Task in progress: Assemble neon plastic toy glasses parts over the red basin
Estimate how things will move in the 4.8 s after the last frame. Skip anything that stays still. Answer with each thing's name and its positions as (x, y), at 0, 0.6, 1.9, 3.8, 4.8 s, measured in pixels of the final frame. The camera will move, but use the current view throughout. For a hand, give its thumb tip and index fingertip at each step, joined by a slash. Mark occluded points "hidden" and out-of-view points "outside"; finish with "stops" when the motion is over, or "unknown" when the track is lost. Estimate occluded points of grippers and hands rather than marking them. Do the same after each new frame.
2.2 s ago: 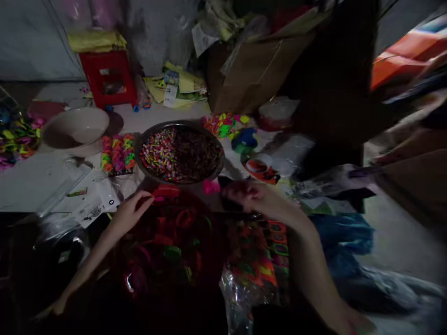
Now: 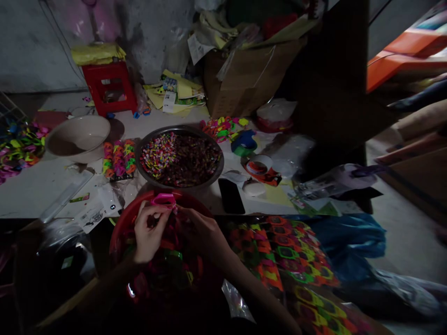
pink plastic toy frame: (164, 199) (227, 145) hidden hidden hidden
green plastic toy frame: hidden (166, 208) (165, 214) (195, 213) hidden
left hand: (166, 210)/(165, 211) (159, 213)/(164, 208) (174, 219)/(169, 207) (166, 231)/(166, 219) (152, 219)/(150, 219)
right hand: (180, 225)/(172, 213) (246, 160)/(245, 160) (181, 215)/(174, 208) (213, 204)/(215, 206) (178, 225)/(172, 217)

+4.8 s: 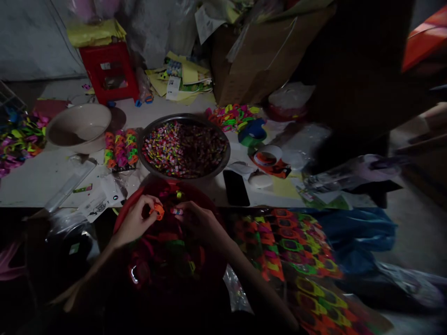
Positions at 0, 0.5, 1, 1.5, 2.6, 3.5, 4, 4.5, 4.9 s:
orange plastic toy frame: (158, 211) (151, 210) (149, 209) (147, 212) (241, 140) hidden hidden hidden hidden
left hand: (153, 210)/(151, 210) (146, 202)/(151, 203) (158, 203)/(151, 207) (152, 204)/(148, 210) (169, 200)/(171, 198) (171, 191)/(165, 190) (173, 195)/(166, 194) (172, 196)/(166, 196) (173, 198)/(165, 197)
right hand: (179, 216)/(173, 208) (170, 220)/(163, 213) (171, 215)/(165, 205) (170, 218)/(161, 208) (251, 173)/(244, 170) (182, 202)/(178, 194) (181, 202)/(176, 195) (190, 210)/(180, 194) (189, 206)/(180, 193)

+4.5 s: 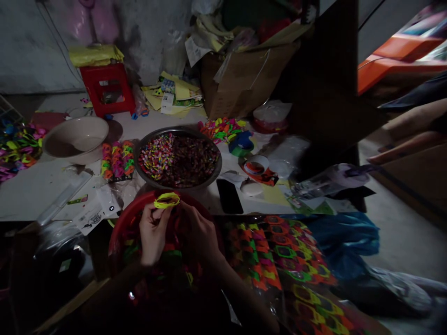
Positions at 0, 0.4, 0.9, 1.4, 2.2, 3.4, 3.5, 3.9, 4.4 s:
yellow plastic toy frame: (167, 201) (167, 201) (166, 204) (202, 225) hidden hidden hidden hidden hidden
orange plastic toy frame: hidden hidden hidden hidden hidden (163, 213) (162, 217) (163, 220) (163, 224)
left hand: (171, 206)/(164, 205) (171, 208)/(163, 207) (171, 210)/(164, 209) (161, 225)/(165, 224) (163, 217)/(163, 215) (169, 216)/(164, 209) (170, 218)/(164, 211) (172, 221)/(167, 216) (172, 226)/(166, 221)
right hand: (187, 219)/(178, 203) (186, 215)/(177, 203) (183, 217)/(176, 205) (216, 225)/(213, 231) (201, 205)/(196, 195) (185, 216)/(178, 206) (184, 217)/(177, 206) (188, 218)/(178, 206) (186, 228)/(178, 222)

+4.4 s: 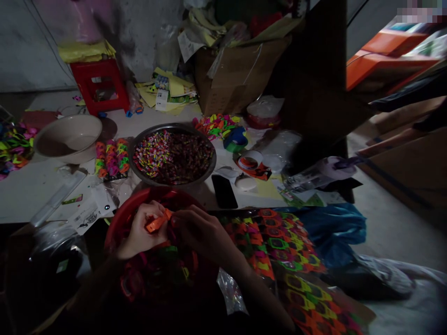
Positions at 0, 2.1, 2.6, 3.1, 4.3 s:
orange plastic toy frame: (159, 221) (175, 118) stops
left hand: (165, 222)/(159, 217) (139, 227)/(138, 212) (151, 226)/(142, 208) unknown
right hand: (179, 224)/(171, 218) (185, 190)/(181, 181) (177, 200)/(175, 187) (174, 182)/(168, 176) (181, 163)/(181, 162)

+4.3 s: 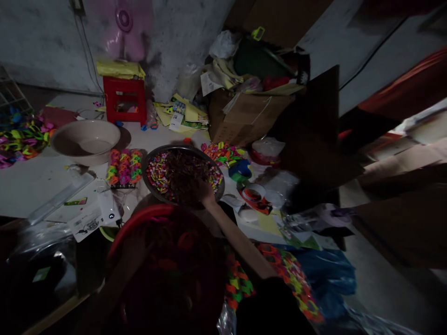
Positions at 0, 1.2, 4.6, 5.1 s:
left hand: (152, 238)/(148, 229) (178, 238)/(179, 232) (146, 237)/(148, 232) (146, 236)/(145, 227)
right hand: (193, 182)/(192, 182) (177, 216)/(172, 228) unknown

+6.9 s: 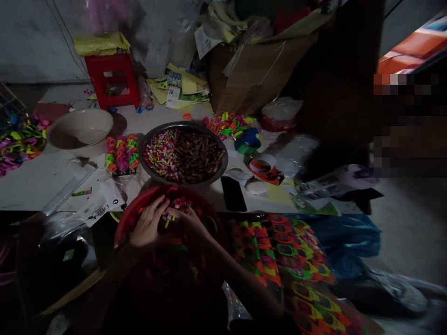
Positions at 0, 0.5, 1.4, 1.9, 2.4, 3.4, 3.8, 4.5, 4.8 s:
handful of small colorful parts: (178, 207) (174, 224) (180, 239) hidden hidden hidden hidden hidden hidden
left hand: (174, 228)/(168, 199) (172, 237)/(181, 208) (171, 244)/(184, 233) (192, 249)/(190, 217) (203, 220)/(195, 214) (186, 220)/(190, 218) (164, 220)/(164, 208) (136, 231)/(149, 221) (152, 230)/(152, 219)
right hand: (167, 210)/(167, 207) (162, 232)/(161, 224) unknown

